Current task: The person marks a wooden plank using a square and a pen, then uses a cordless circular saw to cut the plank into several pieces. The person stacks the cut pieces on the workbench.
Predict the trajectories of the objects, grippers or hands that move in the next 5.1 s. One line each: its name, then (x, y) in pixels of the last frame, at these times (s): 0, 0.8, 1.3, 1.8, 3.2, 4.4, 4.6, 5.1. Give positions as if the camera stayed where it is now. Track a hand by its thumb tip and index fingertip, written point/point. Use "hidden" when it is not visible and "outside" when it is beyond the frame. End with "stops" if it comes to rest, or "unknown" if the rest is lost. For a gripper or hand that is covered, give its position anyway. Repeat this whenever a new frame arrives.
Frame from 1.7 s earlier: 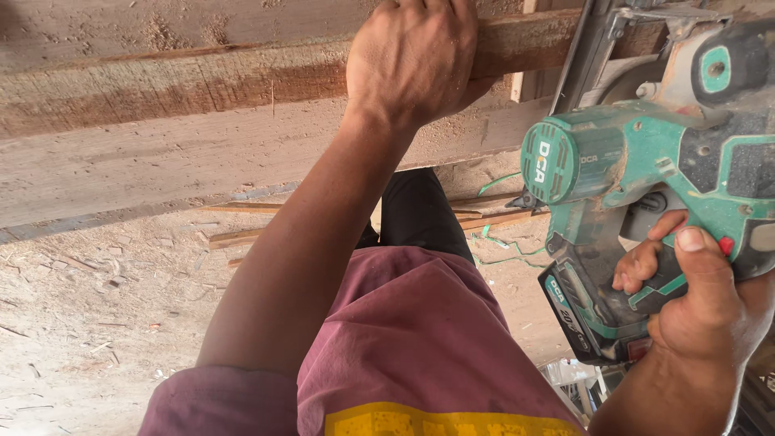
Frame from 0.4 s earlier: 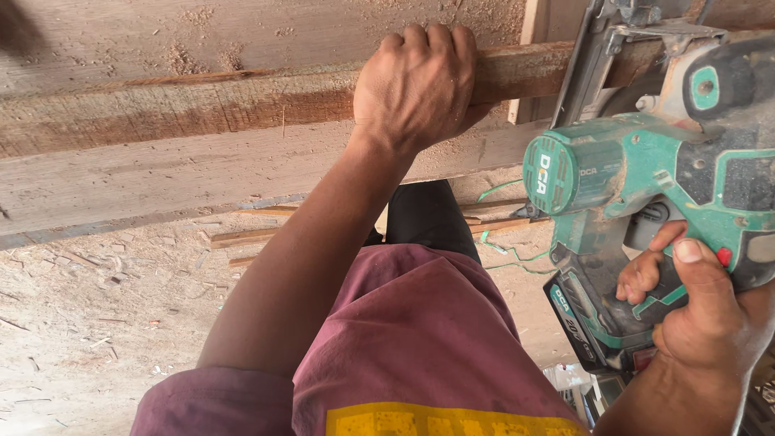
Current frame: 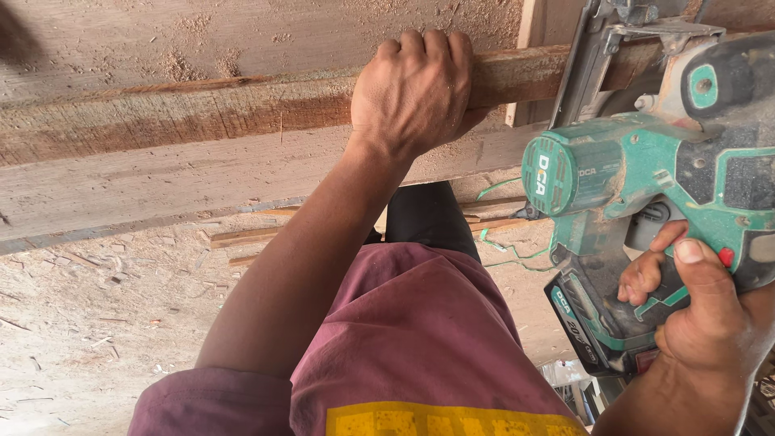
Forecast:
green cordless circular saw: (654, 176) (664, 160) (671, 149) (676, 139) (711, 174) (568, 214) (570, 204) (575, 199)
long rough wooden plank: (291, 103) (280, 105) (277, 103) (274, 105) outside (245, 89) (132, 112) (506, 98)
left hand: (487, 93)/(436, 66) (490, 98)/(434, 70) (492, 104)/(435, 72) (487, 100)/(440, 66) (481, 95)/(454, 0) (367, 131)/outside (246, 79)/(253, 4) (643, 80)/(674, 46)
right hand: (686, 250)/(664, 254) (703, 236)/(679, 242) (711, 223)/(682, 230) (714, 205)/(691, 212) (741, 227)/(709, 209) (572, 196)/(556, 199) (566, 187)/(553, 198) (568, 199)/(560, 204)

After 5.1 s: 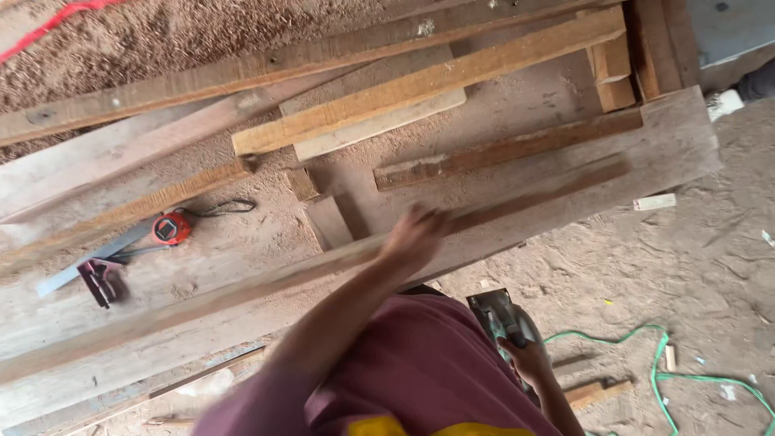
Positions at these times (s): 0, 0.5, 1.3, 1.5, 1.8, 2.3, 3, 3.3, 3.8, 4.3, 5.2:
green cordless circular saw: (504, 333) (507, 327) (513, 395) (502, 414) (466, 423) (422, 405) (393, 386) (360, 361) (332, 339) (320, 342) (311, 333)
long rough wooden plank: (303, 272) (318, 263) (275, 289) (267, 294) (262, 298) (260, 301) (257, 297) (245, 303) (207, 320) (212, 320) (214, 319)
left hand: (444, 236)/(454, 213) (352, 279)/(327, 250) (281, 302)/(260, 282) (269, 305)/(249, 284) (296, 307)/(271, 265) (297, 305)/(276, 280) (297, 302)/(276, 269) (289, 307)/(261, 268) (295, 301)/(266, 275) (298, 300)/(272, 278) (298, 300)/(273, 285)
right hand: (490, 334)/(498, 342) (492, 333)/(500, 348) (530, 390)/(526, 401) (522, 415)/(515, 421) outside (441, 424)/(441, 413) (408, 404)/(416, 397) (367, 378)/(381, 370) (331, 364)/(352, 356) (310, 377)/(339, 376) (295, 369)/(332, 366)

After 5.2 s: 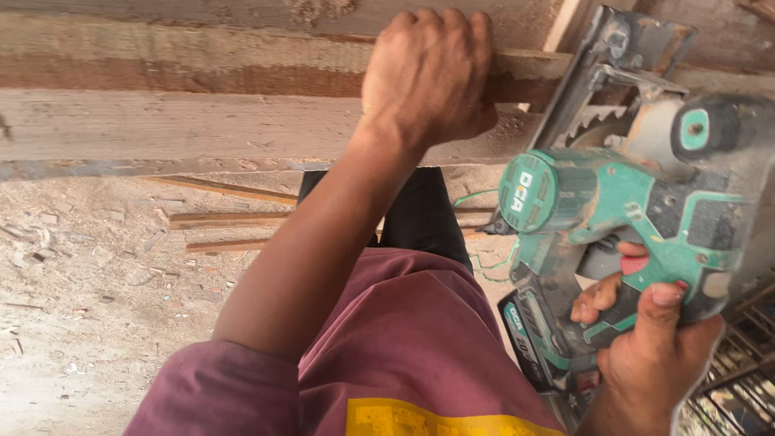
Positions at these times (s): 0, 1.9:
green cordless circular saw: (618, 206) (589, 235)
right hand: (664, 284)/(629, 266) (655, 319)/(613, 288)

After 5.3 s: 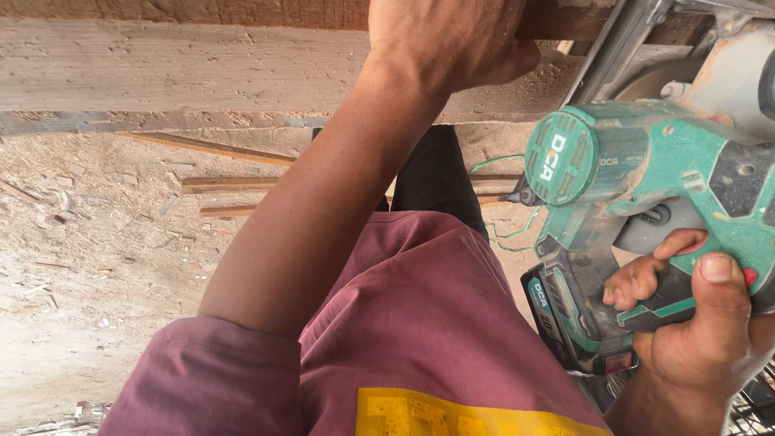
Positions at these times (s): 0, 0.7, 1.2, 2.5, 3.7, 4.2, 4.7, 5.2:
green cordless circular saw: (666, 182) (662, 182) (672, 179) (683, 161) (701, 138) (716, 123) (731, 112) (737, 92)
long rough wooden plank: hidden hidden (348, 18) (350, 11) (332, 19) (328, 21) (327, 21) (321, 19)
right hand: (710, 268)/(666, 271) (703, 272)/(667, 267) (705, 275)/(676, 267) (715, 258)/(709, 234) (720, 241)/(690, 229) (731, 228)/(699, 220) (751, 211)/(715, 213) (761, 174)/(719, 182)

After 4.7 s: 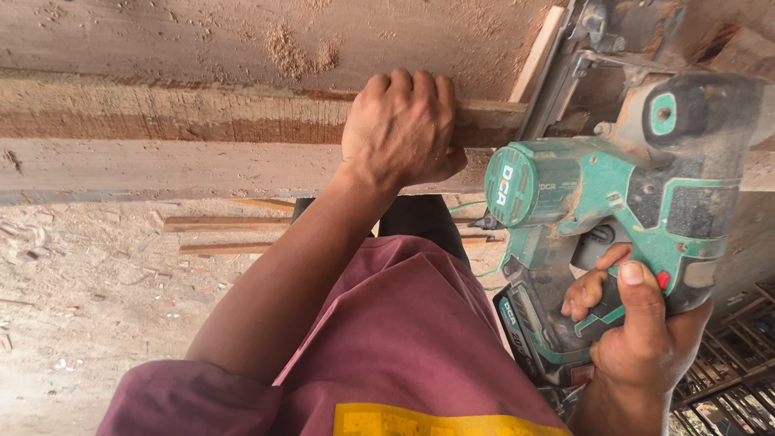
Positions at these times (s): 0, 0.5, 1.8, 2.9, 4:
green cordless circular saw: (612, 196) (613, 183) (565, 148) (582, 231) (589, 242)
long rough wooden plank: (315, 117) (309, 114) (85, 5) (341, 53) (411, 51)
left hand: (450, 144)/(418, 108) (450, 146)/(419, 105) (384, 70)/outside (391, 94)/(393, 17) (431, 84)/(405, 33)
right hand: (629, 269)/(610, 269) (632, 243)/(610, 246) (554, 171)/(544, 178) (589, 262)/(574, 261) (600, 278)/(585, 273)

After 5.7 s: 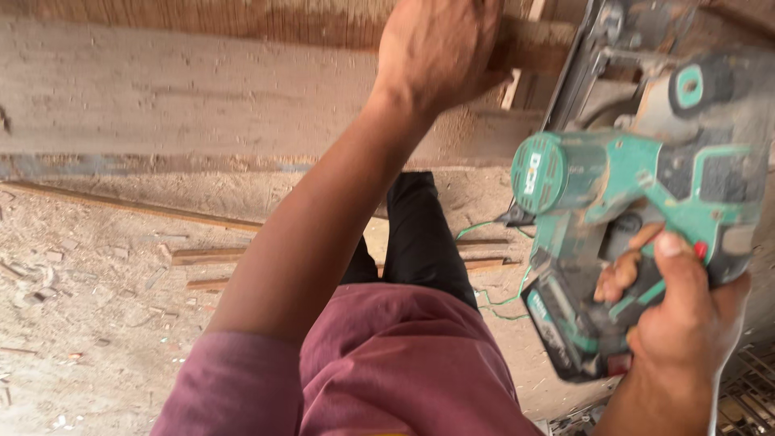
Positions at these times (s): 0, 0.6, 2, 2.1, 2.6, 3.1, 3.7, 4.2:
green cordless circular saw: (636, 188) (627, 198) (621, 189) (620, 188) (620, 188) (624, 181) (633, 165) (635, 138)
long rough wooden plank: (375, 24) (406, 69) (389, 74) (384, 74) (383, 70) (385, 70) (369, 72) (307, 57)
left hand: (507, 70)/outside (478, 103)/(423, 38) (472, 106)/(419, 43) (471, 106)/(418, 44) (472, 102)/(421, 35) (458, 101)/(437, 26) (460, 103)/(438, 38) (462, 88)/(445, 25)
right hand: (665, 243)/(639, 249) (652, 273)/(637, 263) (652, 263)/(638, 259) (649, 261)/(636, 260) (649, 259)/(635, 261) (658, 254)/(646, 252) (662, 235)/(647, 232) (662, 207)/(642, 213)

